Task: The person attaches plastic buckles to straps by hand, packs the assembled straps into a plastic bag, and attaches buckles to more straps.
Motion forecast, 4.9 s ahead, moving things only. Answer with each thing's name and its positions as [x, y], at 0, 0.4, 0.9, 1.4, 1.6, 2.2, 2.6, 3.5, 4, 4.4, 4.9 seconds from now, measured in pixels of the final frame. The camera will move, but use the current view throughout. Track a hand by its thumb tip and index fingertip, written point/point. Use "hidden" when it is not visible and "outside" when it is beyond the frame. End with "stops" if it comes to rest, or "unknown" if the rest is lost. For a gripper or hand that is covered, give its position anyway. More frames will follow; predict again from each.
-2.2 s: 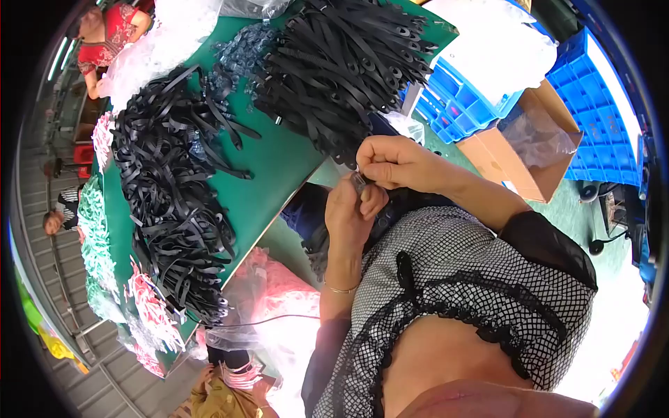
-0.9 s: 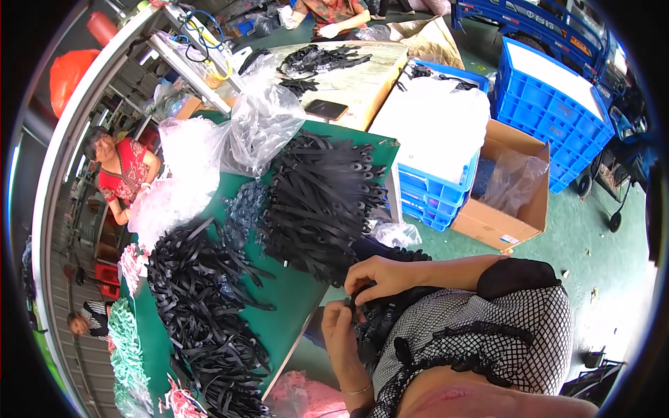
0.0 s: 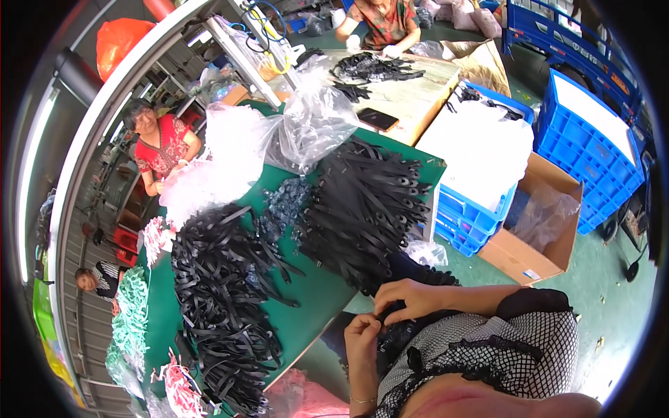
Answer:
black strap: [388, 312] [394, 307] [396, 308] [393, 306] [390, 310] [401, 313] [401, 314] [410, 313] hidden hidden hidden
translucent gray plastic buckle: [376, 318] [382, 312] [382, 310] [387, 304] [385, 309] [385, 313] [387, 312] hidden hidden hidden hidden
left hand: [377, 324]/[376, 323] [380, 321]/[381, 320] [387, 317]/[385, 316] [396, 313]/[393, 310] [397, 322]/[401, 323] [394, 319]/[402, 320] [391, 322]/[398, 324] [375, 365]/[373, 353] [371, 379]/[366, 375] [367, 370]/[358, 362] [293, 237]/[286, 232]
right hand: [388, 323]/[380, 313] [393, 317]/[385, 308] [396, 319]/[388, 311] [396, 311]/[403, 314] [396, 318]/[406, 324] [400, 324]/[392, 315] [402, 327]/[391, 318] [424, 315]/[411, 306] [370, 205]/[370, 200] [345, 174]/[350, 165] [346, 151]/[341, 158]

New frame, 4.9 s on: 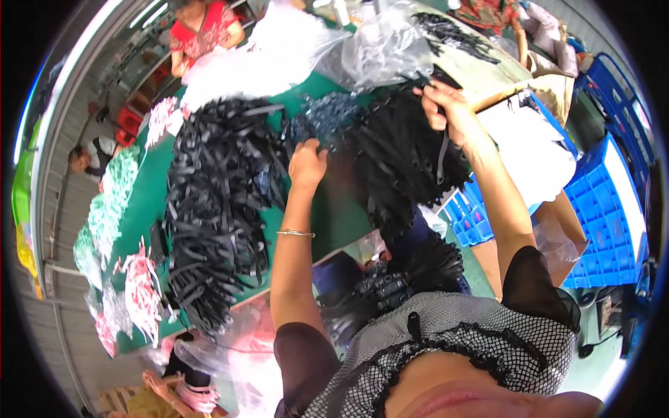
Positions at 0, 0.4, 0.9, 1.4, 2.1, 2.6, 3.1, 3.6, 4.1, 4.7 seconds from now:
black strap: [443, 141] [468, 137] [449, 193] [426, 218] [416, 234] [414, 239] [410, 242] [414, 240] [420, 236] [425, 233]
translucent gray plastic buckle: hidden hidden [341, 170] [390, 236] [388, 241] [386, 247] [383, 248] [391, 247] [400, 246] [406, 233]
left hand: [322, 152]/[316, 145] [316, 155]/[312, 151] [339, 177]/[339, 171] [384, 233]/[390, 235] [374, 235]/[390, 235] [374, 241]/[390, 244] [370, 242]/[386, 243] [381, 242]/[393, 241] [389, 239]/[400, 240] [403, 238]/[402, 236]
right hand: [426, 88]/[417, 92] [470, 116]/[452, 119] [449, 201]/[439, 200] [422, 225]/[409, 224] [414, 246]/[408, 239] [412, 252]/[406, 242] [410, 254]/[403, 242] [412, 252]/[405, 240] [418, 249]/[412, 240] [417, 237]/[421, 226]

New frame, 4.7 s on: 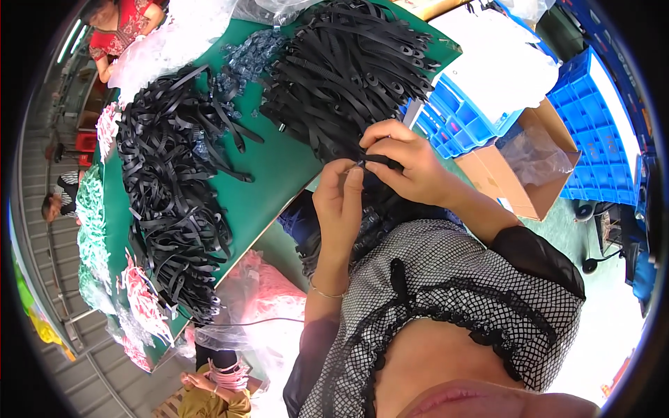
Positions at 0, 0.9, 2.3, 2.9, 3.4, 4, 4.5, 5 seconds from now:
black strap: [380, 161] [385, 170] [390, 190] [391, 222] [390, 199] [386, 196] [367, 194] [379, 188]
translucent gray plastic buckle: [359, 164] [370, 176] hidden [375, 226] [369, 199] [355, 197] [328, 192] [355, 181]
left hand: [355, 171]/[355, 168] [362, 174]/[368, 177] [377, 202]/[376, 203] [360, 224]/[374, 217] [373, 204]/[380, 208] [343, 200]/[349, 192] [332, 200]/[343, 191] [373, 190]/[366, 185]
right hand: [372, 167]/[373, 154] [385, 181]/[380, 168] [382, 199]/[388, 197] [396, 220]/[410, 231] [387, 218]/[380, 202] [383, 216]/[377, 194] [390, 182]/[380, 174] [390, 198]/[385, 190]

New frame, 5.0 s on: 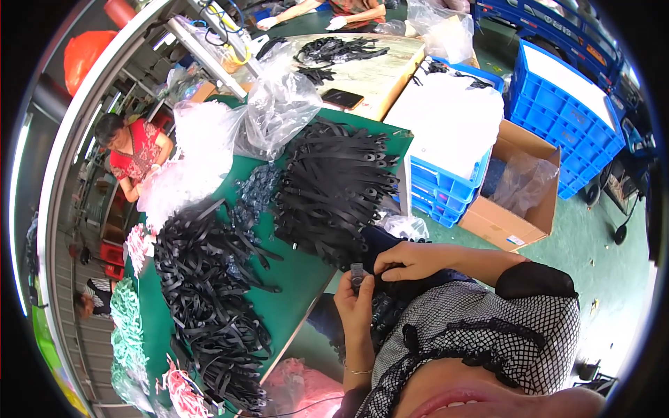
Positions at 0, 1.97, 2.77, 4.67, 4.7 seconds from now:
black strap: [376, 274] [356, 265] [347, 297] hidden hidden
translucent gray plastic buckle: [356, 274] [327, 266] [326, 304] hidden hidden
large clear plastic bag: [441, 31] [406, 51] [446, 98] [297, 400] [302, 400]
left hand: [371, 277]/[366, 275] [340, 262]/[336, 261] [345, 296]/[342, 295] [240, 323]/[235, 317] [244, 328]/[240, 322]
right hand: [386, 279]/[382, 274] [441, 55]/[446, 45] [492, 148]/[494, 131] [271, 291]/[223, 273] [252, 162]/[241, 131]

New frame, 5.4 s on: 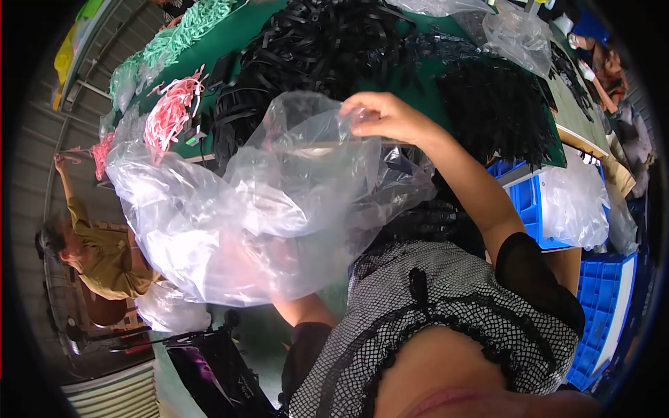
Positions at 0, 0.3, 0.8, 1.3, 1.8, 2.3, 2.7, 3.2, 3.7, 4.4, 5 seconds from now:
black strap: hidden hidden hidden hidden hidden [311, 258] [319, 274] [317, 289] [350, 319] [313, 291] hidden
translucent gray plastic buckle: hidden hidden [312, 232] [317, 266] [315, 268] [285, 248] [289, 266] [294, 289] [324, 307] hidden hidden
large clear plastic bag: [272, 204] [304, 137] [326, 160] [310, 212] [312, 212] [300, 215] [309, 220] [275, 215] [286, 239] [302, 241] [311, 243]
left hand: [253, 182]/[251, 178] [249, 205]/[247, 202] [317, 223]/[314, 229] [324, 261]/[324, 261] [321, 263]/[315, 262] [288, 238]/[287, 239] [295, 257]/[297, 260] [298, 279]/[300, 283] [330, 297]/[327, 302] [292, 266]/[295, 271] [309, 284]/[303, 296]
right hand: [354, 132]/[343, 114] [446, 44]/[439, 32] [400, 183]/[392, 181] [315, 192]/[313, 191] [339, 150]/[342, 145] [309, 230]/[301, 229] [328, 216]/[311, 199] [258, 215]/[247, 214] [268, 233]/[262, 231] [312, 254]/[300, 254] [328, 213]/[327, 215]

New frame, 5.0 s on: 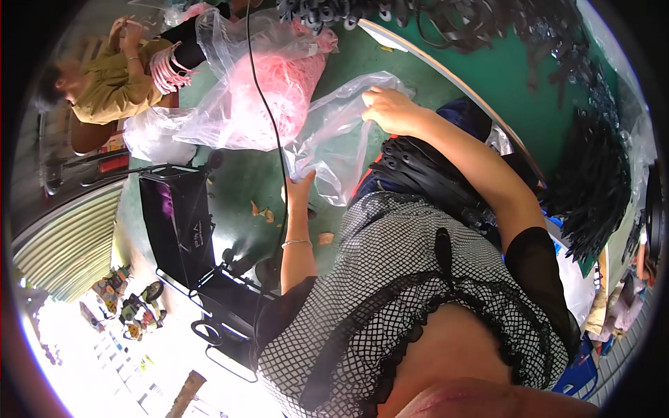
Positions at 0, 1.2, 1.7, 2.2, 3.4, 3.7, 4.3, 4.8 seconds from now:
black strap: hidden hidden hidden hidden [420, 138] [495, 150] [553, 166] [538, 161]
translucent gray plastic buckle: hidden hidden hidden hidden [375, 74] [464, 83] [527, 107] [523, 128]
large clear plastic bag: [337, 136] [329, 161] [344, 157] [357, 158] [350, 177] stops
left hand: [310, 171]/[297, 178] [327, 240]/[326, 235] [339, 237]/[339, 232] [343, 224]/[346, 220] [373, 85]/[401, 85] [461, 98]/[483, 107] [521, 117]/[534, 133] [517, 126]/[526, 138]
right hand: [376, 120]/[373, 121] [378, 139]/[368, 142] [402, 125]/[398, 122] [403, 123]/[400, 118] [415, 152]/[419, 98] [479, 153]/[493, 134] [552, 172]/[548, 155] [544, 169]/[531, 152]

